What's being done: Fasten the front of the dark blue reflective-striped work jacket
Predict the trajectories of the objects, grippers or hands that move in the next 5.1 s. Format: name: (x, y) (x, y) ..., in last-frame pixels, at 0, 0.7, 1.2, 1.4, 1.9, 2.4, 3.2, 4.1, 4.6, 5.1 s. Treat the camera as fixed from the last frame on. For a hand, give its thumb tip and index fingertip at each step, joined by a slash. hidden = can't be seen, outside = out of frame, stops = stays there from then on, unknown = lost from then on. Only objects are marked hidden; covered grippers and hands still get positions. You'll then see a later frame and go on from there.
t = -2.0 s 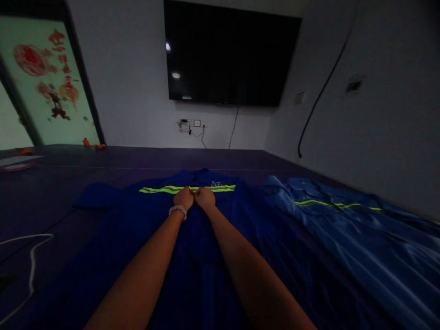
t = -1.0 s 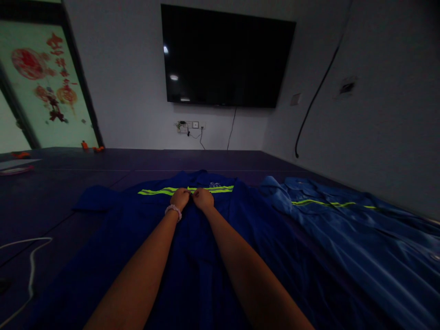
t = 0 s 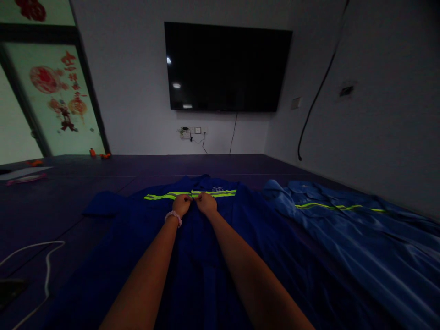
left hand: (191, 200)/(193, 200) (195, 201)/(194, 198) (197, 219)/(192, 209) (195, 222)/(192, 213) (190, 225)/(193, 214) (191, 224)/(195, 215) (191, 224)/(194, 215) (193, 222)/(195, 215) (191, 226)/(195, 216) (191, 225)/(195, 215)
right hand: (196, 200)/(198, 201) (201, 203)/(195, 203) (201, 218)/(199, 218) (200, 223)/(198, 223) stops

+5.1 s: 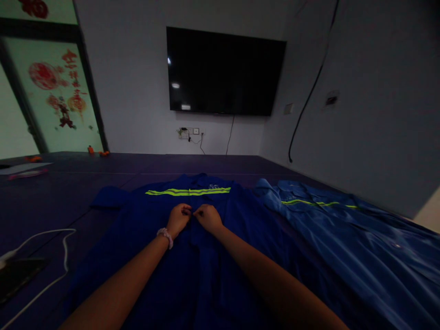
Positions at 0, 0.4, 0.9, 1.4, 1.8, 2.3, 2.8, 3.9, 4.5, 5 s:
left hand: (189, 218)/(192, 209) (188, 218)/(192, 209) (188, 218)/(193, 210) (189, 217)/(194, 209) (189, 216)/(194, 210) (189, 217)/(194, 210) (193, 209)/(192, 214) (192, 212)/(191, 220) stops

